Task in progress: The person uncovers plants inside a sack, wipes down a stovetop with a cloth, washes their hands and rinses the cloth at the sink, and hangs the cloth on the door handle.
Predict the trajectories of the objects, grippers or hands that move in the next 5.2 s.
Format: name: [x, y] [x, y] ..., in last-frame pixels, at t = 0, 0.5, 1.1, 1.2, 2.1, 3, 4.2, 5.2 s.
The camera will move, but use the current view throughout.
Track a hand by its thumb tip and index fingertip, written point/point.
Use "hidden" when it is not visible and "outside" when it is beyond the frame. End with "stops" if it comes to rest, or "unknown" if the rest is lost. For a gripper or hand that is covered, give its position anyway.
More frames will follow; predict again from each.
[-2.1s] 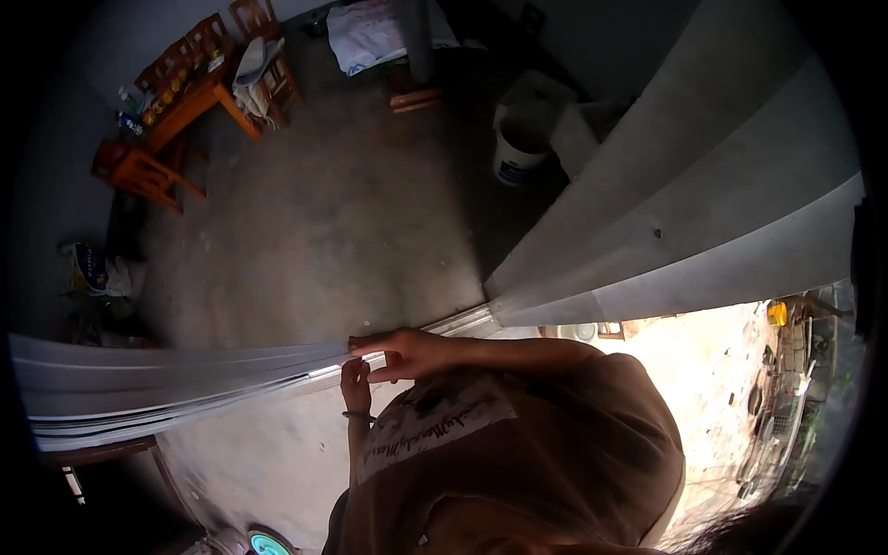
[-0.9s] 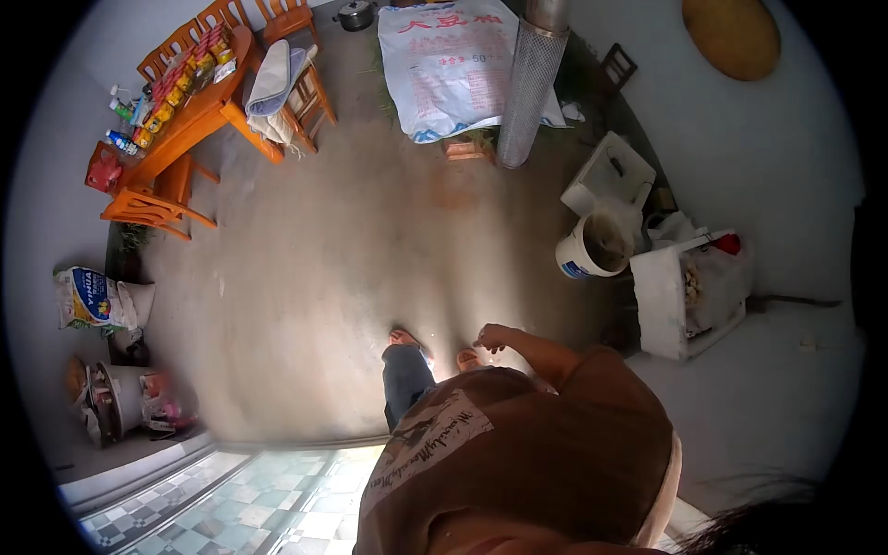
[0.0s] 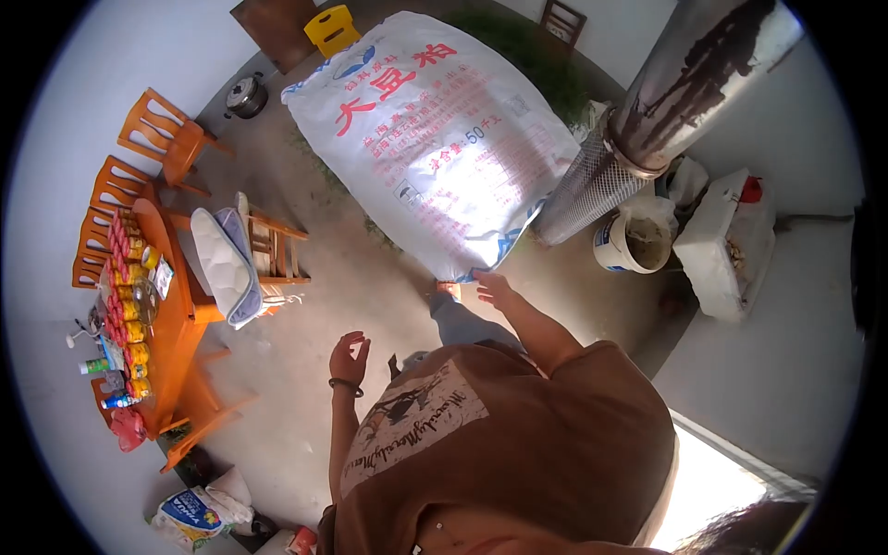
white printed woven sack: [430, 139] [435, 121] [424, 103] [422, 101] [490, 58] stops
bunch of green plants: [534, 62] [534, 62] [534, 62] [534, 62] [487, 159] [506, 132] [519, 80] [508, 86]
white cover cloth: hidden hidden hidden hidden [476, 175] [453, 151] [440, 112] [444, 113]
left hand: [368, 342]/[361, 335] [415, 178]/[427, 154] [366, 65]/[359, 75] [367, 63]/[357, 71] [461, 173]/[458, 170] [444, 140]/[439, 130] [417, 84]/[418, 84] [421, 91]/[415, 81]
right hand: [473, 273]/[476, 277] [490, 155]/[484, 167] [441, 201]/[449, 208] [444, 197]/[454, 204] [453, 186]/[455, 186] [476, 210]/[478, 218] [438, 128]/[446, 130] [452, 143]/[463, 144]

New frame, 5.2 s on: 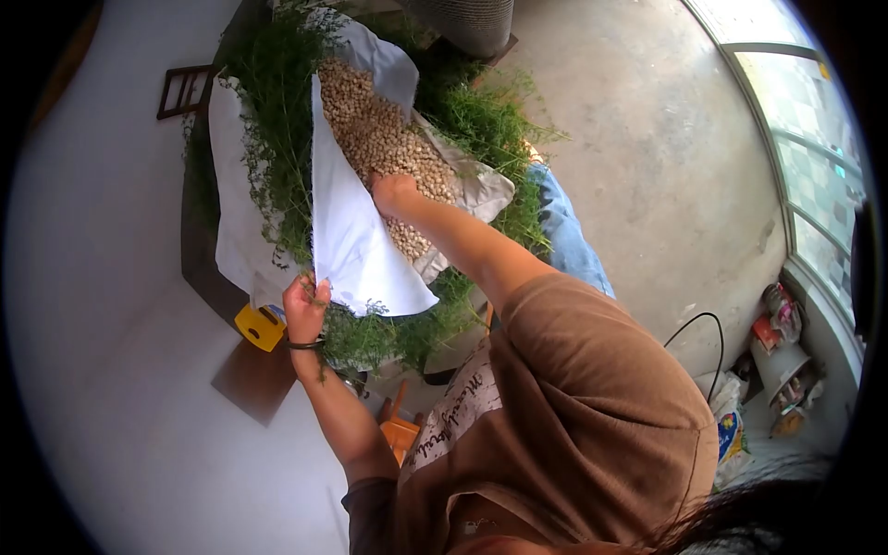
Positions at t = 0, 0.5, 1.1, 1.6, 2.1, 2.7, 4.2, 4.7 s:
white printed woven sack: [239, 222] [239, 222] [239, 222] [239, 222] [239, 222] [239, 222] [369, 335] [451, 305]
bunch of green plants: [277, 139] [278, 132] [279, 133] [283, 134] [357, 133] [397, 141] [242, 67] [242, 67]
white cover cloth: [350, 236] [352, 233] [353, 233] [359, 234] [422, 191] [474, 156] hidden hidden
beige lining cloth: [480, 190] [480, 190] [480, 190] [480, 190] [471, 217] hidden hidden hidden
left hand: [327, 281]/[315, 295] [328, 281]/[314, 295] [328, 280]/[318, 293] [338, 278]/[327, 291] [432, 218]/[421, 229] [507, 182]/[484, 170] [539, 312]/[540, 280] [538, 219]/[507, 196]
right hand: [382, 192]/[379, 174] [387, 213]/[384, 194] [395, 211]/[383, 192] [409, 193]/[408, 193] [444, 174]/[444, 177] [494, 131]/[489, 120] [646, 285]/[649, 266] [759, 290]/[755, 274]

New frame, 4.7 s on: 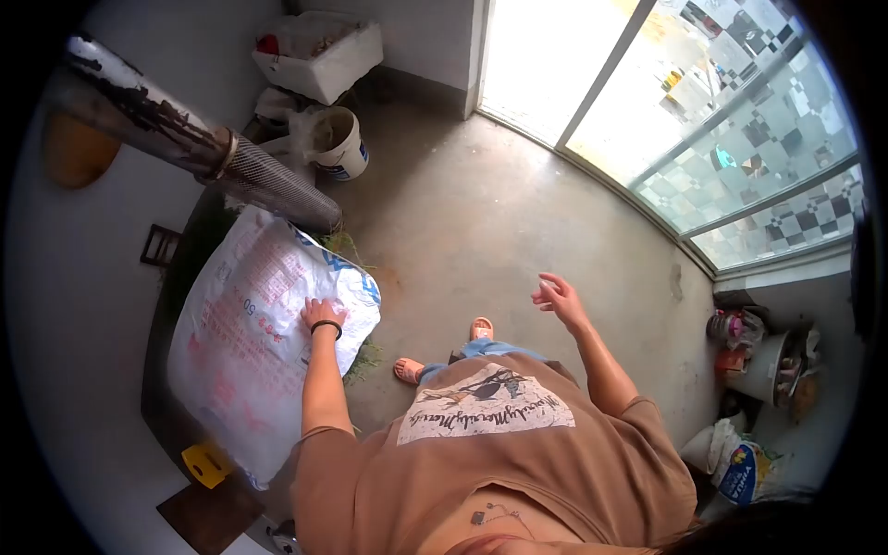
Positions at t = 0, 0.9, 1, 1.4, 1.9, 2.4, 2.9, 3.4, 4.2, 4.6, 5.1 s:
checkered glass sliding door: [694, 111] [694, 111] [694, 111] [694, 111] [716, 125] [718, 141] [698, 120] [660, 84] [653, 33] hidden hidden
white printed woven sack: [264, 333] [343, 70] [343, 70] hidden hidden hidden hidden hidden hidden hidden hidden
left hand: [346, 313]/[326, 303] [402, 165]/[395, 171] [415, 126]/[408, 129] [509, 39]/[505, 38] [526, 9]/[521, 11] outside/[530, 2] outside outside outside outside outside
right hand: [543, 284]/[538, 277] [558, 63]/[557, 66] [562, 51]/[562, 54] [588, 41]/[589, 45] [594, 39]/[600, 43] [599, 56]/[612, 66] [592, 47]/[598, 58] [560, 31]/[562, 40] [576, 4]/[577, 8] outside outside

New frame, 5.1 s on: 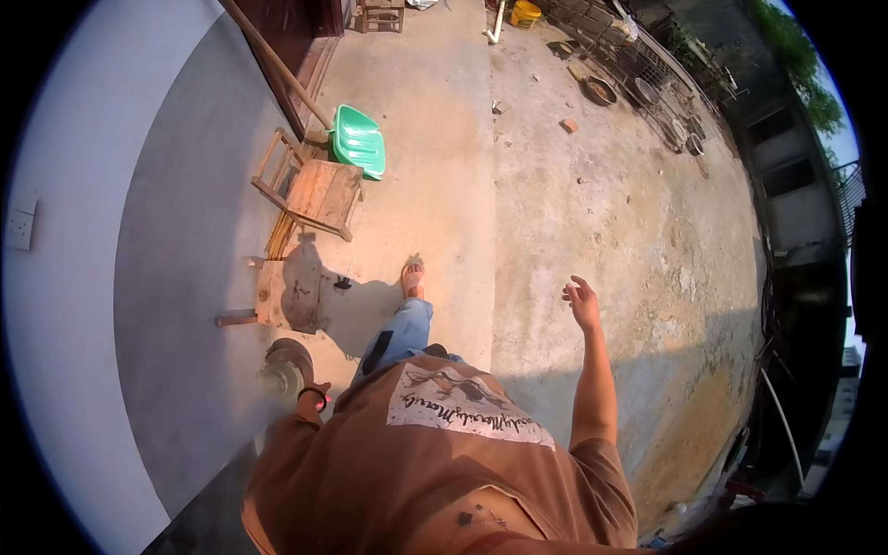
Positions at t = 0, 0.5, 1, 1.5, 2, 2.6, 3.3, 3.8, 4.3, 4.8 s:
carved red-brown door: [284, 42] [284, 42] [284, 42] [284, 42] outside outside outside outside outside outside
light blue towel: outside outside outside outside outside outside outside outside outside [174, 1]
left hand: [330, 384]/[325, 393] [366, 142]/[362, 151] [369, 105]/[363, 115] outside outside outside outside outside outside outside
right hand: [569, 286]/[572, 277] [540, 249]/[541, 257] [510, 59]/[513, 64] outside outside outside outside outside outside outside

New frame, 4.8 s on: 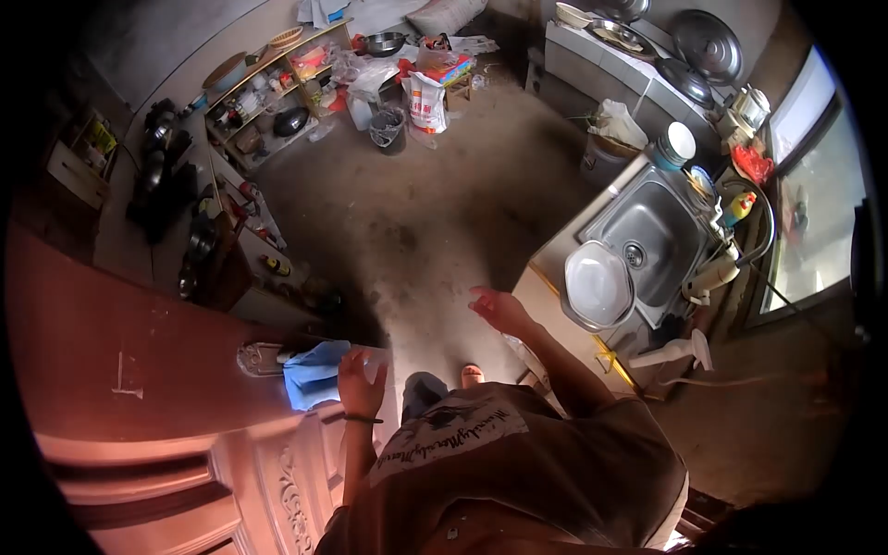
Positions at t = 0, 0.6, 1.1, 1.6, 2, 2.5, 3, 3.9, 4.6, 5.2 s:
white tap handle: hidden hidden [720, 191] [730, 201] [714, 212] [714, 212] [714, 212] [714, 212] [715, 204] [718, 214]
left hand: [383, 368]/[366, 354] [387, 189]/[381, 176] [513, 137]/[515, 132] [654, 180]/[655, 189] [689, 225]/[681, 238] [682, 235]/[676, 244] [679, 239]/[671, 253] [671, 257]/[666, 265] [668, 241]/[662, 252] [640, 209]/[643, 220]
right hand: [472, 307]/[472, 294] [546, 152]/[564, 144] [695, 169]/[715, 170] [715, 183]/[721, 181] [679, 217]/[677, 221] [675, 226]/[672, 232] [676, 225]/[675, 227] [686, 236]/[679, 240] [710, 187]/[724, 190] [695, 174]/[702, 181]

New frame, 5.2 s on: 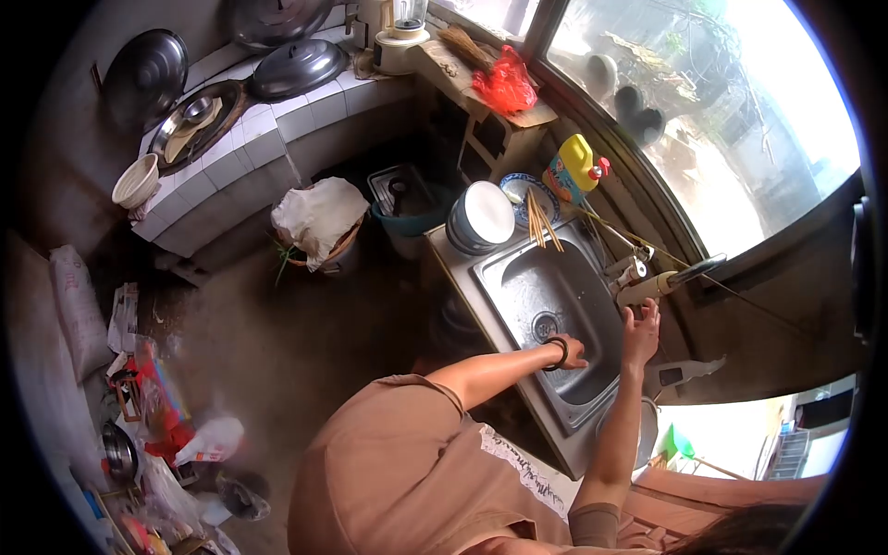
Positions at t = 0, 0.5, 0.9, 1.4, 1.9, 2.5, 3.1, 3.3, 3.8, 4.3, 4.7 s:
gray ribbed scouring pad: [555, 368] [555, 368] [555, 368] [555, 368] [555, 368] [549, 459] [534, 544] [521, 439] stops
left hand: [586, 367]/[579, 354] [565, 524]/[575, 505] [542, 535]/[556, 520] [551, 435]/[556, 420] [553, 373]/[560, 360] [575, 378]/[581, 362] [554, 528]/[561, 523] [541, 547]/[556, 543] outside outside outside
right hand: [634, 307]/[644, 304] outside outside [498, 529]/[498, 528] [440, 522]/[435, 521] [356, 530]/[348, 529] outside outside outside outside unknown

